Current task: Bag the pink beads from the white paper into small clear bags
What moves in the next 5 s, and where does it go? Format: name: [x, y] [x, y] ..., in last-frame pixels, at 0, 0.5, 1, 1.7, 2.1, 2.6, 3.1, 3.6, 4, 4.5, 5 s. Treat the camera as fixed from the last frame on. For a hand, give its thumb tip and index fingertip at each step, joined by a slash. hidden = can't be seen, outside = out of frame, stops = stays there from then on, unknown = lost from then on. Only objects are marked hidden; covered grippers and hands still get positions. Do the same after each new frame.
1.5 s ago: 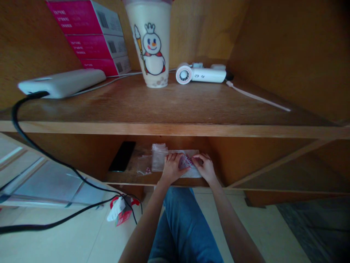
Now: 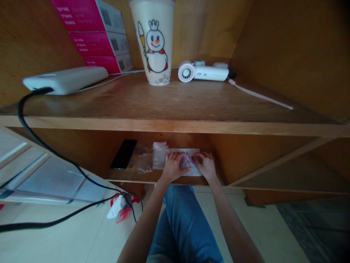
right hand: [195, 157]/[194, 156] [195, 157]/[194, 156] [189, 156]/[188, 158] [196, 156]/[195, 149] [196, 157]/[193, 154] [192, 157]/[190, 154] [188, 160]/[188, 156] [196, 157]/[194, 150] [196, 160]/[192, 151] [195, 159]/[193, 151] [191, 160]/[191, 154]

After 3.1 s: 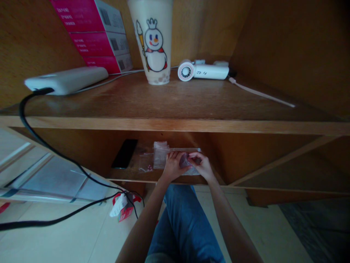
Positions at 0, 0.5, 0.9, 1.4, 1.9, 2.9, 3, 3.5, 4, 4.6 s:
right hand: [189, 159]/[188, 156] [197, 157]/[194, 149] [196, 159]/[193, 151] [196, 159]/[193, 150] [192, 159]/[191, 154] stops

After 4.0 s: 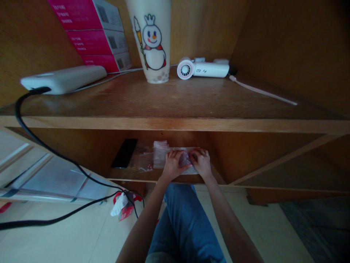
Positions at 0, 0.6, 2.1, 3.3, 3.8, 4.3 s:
right hand: [192, 155]/[190, 154] [192, 155]/[189, 153] [192, 155]/[192, 154] [196, 158]/[194, 154] [196, 157]/[196, 156] [187, 158]/[185, 159]

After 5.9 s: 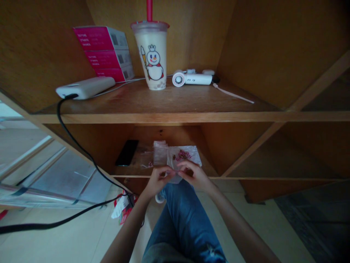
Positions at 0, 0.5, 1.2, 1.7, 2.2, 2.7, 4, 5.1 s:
small clear zip bag: [175, 176] [174, 204] [172, 206] [170, 205] [143, 161] [146, 159] stops
small clear zip bag: hidden hidden hidden hidden [160, 153] [160, 153] [159, 152] [174, 171]
left hand: [174, 173]/[175, 175] [174, 198]/[175, 201] [170, 200]/[171, 203] [167, 197]/[169, 197] [140, 155]/[142, 157] [150, 159]/[143, 149] [161, 162]/[161, 162] [171, 179]/[171, 168]
right hand: [180, 172]/[177, 166] [177, 199]/[173, 193] [179, 202]/[174, 194] [176, 197]/[172, 189] [173, 182]/[172, 170] [171, 184]/[170, 171] [186, 179]/[184, 170] [182, 171]/[181, 172]

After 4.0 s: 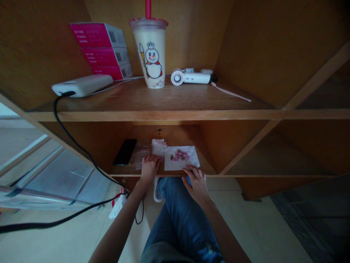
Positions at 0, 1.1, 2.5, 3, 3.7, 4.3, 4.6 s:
small clear zip bag: [158, 150] [173, 169] [175, 163] stops
left hand: [160, 160]/[160, 160] [170, 178]/[170, 167] [179, 170]/[174, 156] stops
right hand: [185, 177]/[183, 169] [180, 169]/[180, 170] [188, 161]/[187, 161] [181, 161]/[179, 162] [190, 159]/[189, 157] stops

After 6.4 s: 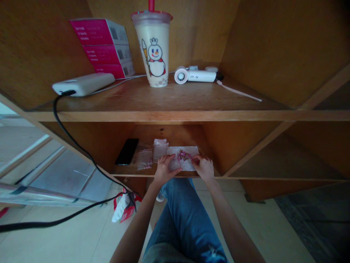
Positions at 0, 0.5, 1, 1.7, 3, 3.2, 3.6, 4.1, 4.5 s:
right hand: [194, 160]/[193, 160] [187, 162]/[186, 163] [183, 162]/[181, 164] [192, 159]/[192, 158] [192, 158]/[192, 158] [190, 159]/[189, 159] [181, 163]/[179, 164] [191, 159]/[191, 157] [191, 160]/[191, 160]

